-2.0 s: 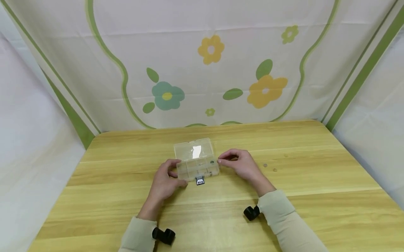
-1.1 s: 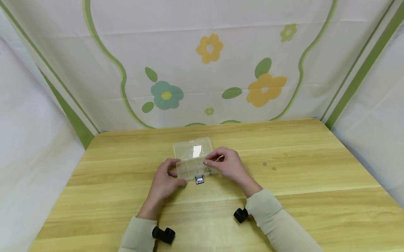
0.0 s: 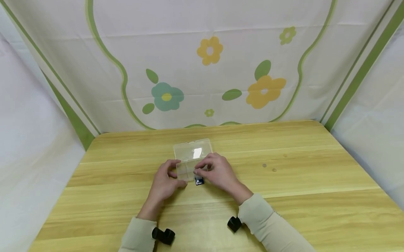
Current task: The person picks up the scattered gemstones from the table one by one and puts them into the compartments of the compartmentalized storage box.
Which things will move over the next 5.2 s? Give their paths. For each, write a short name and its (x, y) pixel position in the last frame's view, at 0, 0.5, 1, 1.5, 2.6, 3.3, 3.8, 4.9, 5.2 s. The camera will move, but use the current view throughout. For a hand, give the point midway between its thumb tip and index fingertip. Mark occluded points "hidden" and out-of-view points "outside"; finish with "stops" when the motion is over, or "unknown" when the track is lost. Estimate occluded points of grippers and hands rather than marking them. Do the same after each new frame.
right hand: (195, 172) (194, 173) (194, 173) (196, 173) (249, 153) (278, 150) (291, 154) (287, 156) (286, 155)

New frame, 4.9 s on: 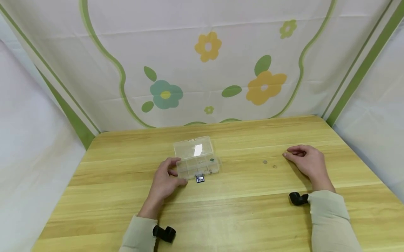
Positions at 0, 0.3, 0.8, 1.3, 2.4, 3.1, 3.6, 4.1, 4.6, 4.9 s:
small amber gemstone: (285, 153) (283, 153) (282, 152) (283, 151) (234, 147) (217, 150) (213, 150) (206, 154) (198, 156) (193, 158)
right hand: (288, 153) (286, 152) (286, 151) (288, 151) (237, 146) (219, 149) (215, 150) (207, 153) (198, 156) (194, 159)

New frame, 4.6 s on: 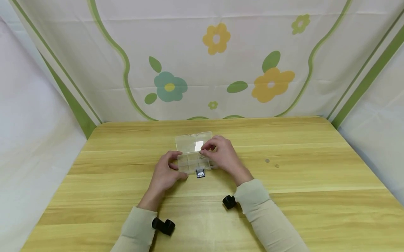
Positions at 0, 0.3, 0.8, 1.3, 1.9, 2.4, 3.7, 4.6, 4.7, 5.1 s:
small amber gemstone: (201, 152) (196, 154) (194, 156) (194, 156) (194, 156) (195, 157) hidden hidden hidden hidden
right hand: (201, 152) (196, 155) (194, 157) (194, 157) (194, 157) (195, 157) (222, 152) (249, 150) (252, 150) (261, 151)

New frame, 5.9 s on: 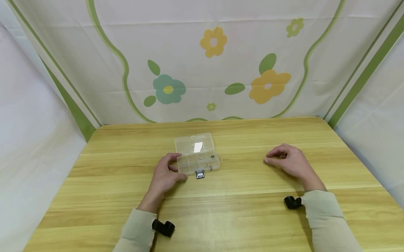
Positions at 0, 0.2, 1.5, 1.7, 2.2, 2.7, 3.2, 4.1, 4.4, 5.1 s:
round gray gemstone: (265, 161) (264, 161) (261, 161) (261, 161) (261, 160) (260, 154) (258, 154) (246, 158) (245, 157) (237, 160)
right hand: (267, 159) (266, 160) (264, 160) (264, 161) (264, 158) (264, 154) (261, 154) (250, 156) (248, 157) (240, 159)

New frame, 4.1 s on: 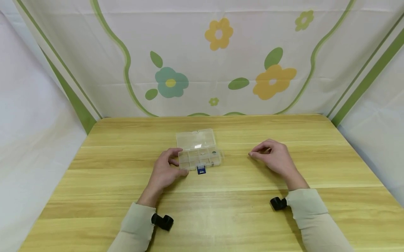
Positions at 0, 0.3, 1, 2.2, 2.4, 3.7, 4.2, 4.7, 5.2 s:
round gray gemstone: (249, 155) (248, 154) (240, 157) (200, 157) (195, 158) (188, 164) stops
right hand: (253, 153) (251, 154) (242, 156) (201, 157) (196, 158) (188, 164) (188, 164) (188, 164) (195, 159)

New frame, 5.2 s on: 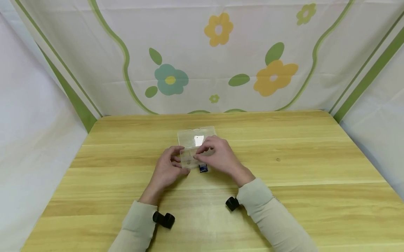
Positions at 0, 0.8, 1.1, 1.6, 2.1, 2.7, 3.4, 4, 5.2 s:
small golden gemstone: (278, 159) (278, 159) (278, 159) (278, 159) (278, 159) (278, 159) (276, 158) (275, 152) (243, 144)
right hand: (195, 157) (230, 152) (241, 151) (262, 151) (277, 151) (281, 157) (280, 157) (277, 152) (246, 144)

